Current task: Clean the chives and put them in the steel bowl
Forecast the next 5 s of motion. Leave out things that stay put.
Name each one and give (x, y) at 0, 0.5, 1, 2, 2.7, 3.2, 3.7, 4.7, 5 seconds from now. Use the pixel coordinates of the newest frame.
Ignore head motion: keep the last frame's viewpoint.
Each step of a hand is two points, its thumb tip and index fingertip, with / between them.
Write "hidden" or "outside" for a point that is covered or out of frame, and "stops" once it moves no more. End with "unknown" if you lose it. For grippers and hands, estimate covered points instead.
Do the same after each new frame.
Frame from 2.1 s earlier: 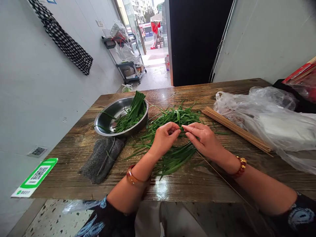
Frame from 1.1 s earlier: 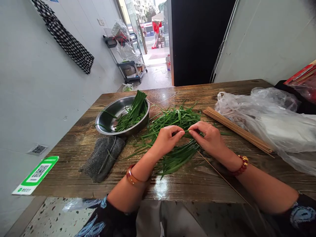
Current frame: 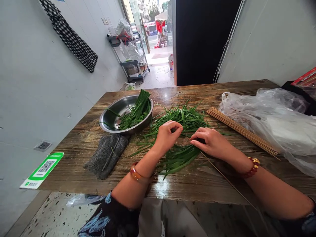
bamboo skewer threaded with chives: (189, 153) (190, 152) (189, 148) (186, 147) (188, 146) (187, 146) (187, 145) (183, 137) (182, 137)
left hand: (181, 129)/(182, 132) (181, 129)/(182, 131) (185, 129)/(185, 132) (184, 130)/(187, 132) (185, 130)/(186, 130) (187, 131)/(186, 131) (188, 132)/(187, 131) (185, 128)/(184, 134) (183, 125)/(179, 135)
right hand: (191, 142)/(191, 142) (192, 140)/(192, 142) (194, 135)/(186, 134) (193, 133)/(187, 132) (193, 133)/(188, 126) (193, 133)/(189, 124) (194, 133)/(191, 120) (197, 128)/(192, 130) (192, 136)/(197, 144)

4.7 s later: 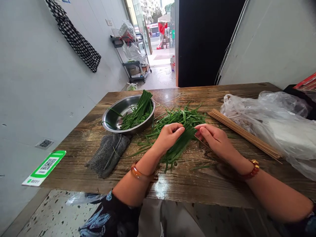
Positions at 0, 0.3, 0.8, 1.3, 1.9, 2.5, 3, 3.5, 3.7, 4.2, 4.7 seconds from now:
bamboo skewer threaded with chives: (185, 138) (184, 138) (185, 143) (188, 153) (184, 154) stops
small handful of chive leaves: hidden hidden hidden hidden (178, 121) (184, 122) (185, 123) (178, 125) (177, 127) (168, 122) (175, 125)
left hand: (187, 129)/(186, 135) (185, 126)/(180, 136) (189, 132)/(182, 141) (190, 140)/(191, 144) (171, 120)/(175, 122) (176, 122)/(178, 125) (183, 128)/(185, 128) (177, 122)/(179, 123) (174, 119)/(178, 122) (167, 115)/(166, 113) (174, 120)/(172, 122)
right hand: (199, 130)/(194, 131) (193, 138)/(198, 145) (192, 142)/(199, 151) (211, 120)/(208, 121) (198, 116)/(196, 116) (201, 120)/(201, 121) (190, 121)/(190, 120) (184, 130)/(181, 130) (183, 131)/(180, 131) (191, 122)/(188, 122) (185, 124)/(188, 125)

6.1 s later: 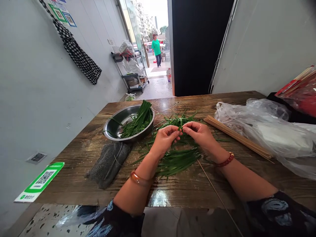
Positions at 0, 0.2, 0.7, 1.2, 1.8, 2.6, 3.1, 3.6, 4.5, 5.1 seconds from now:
small handful of chive leaves: (181, 130) (181, 130) (180, 131) (178, 131) (178, 132) (180, 133) (181, 132) (180, 133) (174, 130) (173, 130)
left hand: (183, 132)/(181, 133) (182, 132)/(180, 132) (182, 132)/(179, 131) (179, 128)/(177, 127) (179, 130)/(178, 130) (181, 132)/(181, 134) (181, 132)/(180, 132) (180, 133)/(181, 134) (174, 129)/(174, 131) (172, 129)/(173, 130)
right hand: (183, 128)/(182, 129) (183, 128)/(181, 128) (182, 131)/(180, 130) (182, 132)/(180, 133) (182, 133)/(181, 135) (182, 132)/(183, 134) (187, 125)/(185, 126) (183, 130)/(183, 132) (185, 129)/(183, 125) (189, 126)/(186, 125)

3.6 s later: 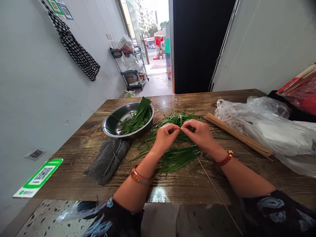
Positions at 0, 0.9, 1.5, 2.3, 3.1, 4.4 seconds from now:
small handful of chive leaves: (180, 130) (174, 127) (173, 127) (180, 127) (178, 131) (180, 130)
left hand: (180, 130)/(180, 131) (174, 126)/(174, 128) (172, 126)/(173, 127) (179, 127)/(177, 128) (178, 129)/(178, 130) (181, 130)/(180, 132)
right hand: (183, 127)/(183, 129) (185, 126)/(183, 122) (189, 123)/(186, 122) (188, 124)/(183, 121) (182, 132)/(180, 134) (184, 127)/(182, 127)

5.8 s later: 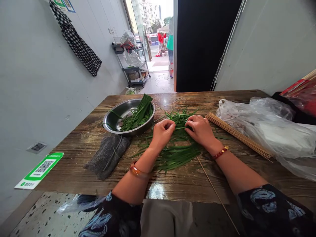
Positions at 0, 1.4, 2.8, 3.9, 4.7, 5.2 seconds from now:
small handful of chive leaves: (176, 127) (180, 128) stops
left hand: (175, 125)/(176, 127) (178, 126)/(178, 128) (182, 129)/(182, 129) stops
right hand: (186, 129)/(185, 127) (187, 125)/(185, 126) (187, 126)/(186, 128) (191, 121)/(186, 121) (186, 125)/(182, 126) (184, 126)/(181, 126)

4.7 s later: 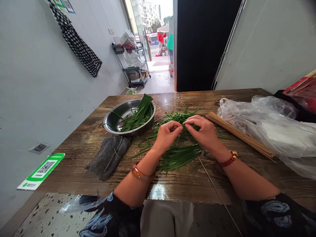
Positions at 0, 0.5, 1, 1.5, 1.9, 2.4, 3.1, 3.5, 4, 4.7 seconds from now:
bamboo skewer threaded with chives: (185, 155) (185, 155) (185, 155) (185, 155) (185, 155) (185, 154) (179, 148) (180, 143) stops
small handful of chive leaves: (183, 126) (183, 126) (183, 127) (180, 128) (180, 129) (179, 128) (176, 128) (179, 127) stops
left hand: (184, 128)/(182, 129) (183, 128)/(181, 129) (182, 129)/(182, 129) (180, 128)/(180, 129) (180, 128)/(180, 129) (179, 128)/(179, 130) (176, 126)/(176, 127) (178, 126)/(177, 127) stops
right hand: (187, 125)/(183, 126) (185, 125)/(182, 126) (186, 125)/(185, 126) (194, 140)/(192, 140) (193, 134)/(193, 136) (187, 140)/(187, 143) (181, 134)/(179, 135) (183, 130)/(180, 129) stops

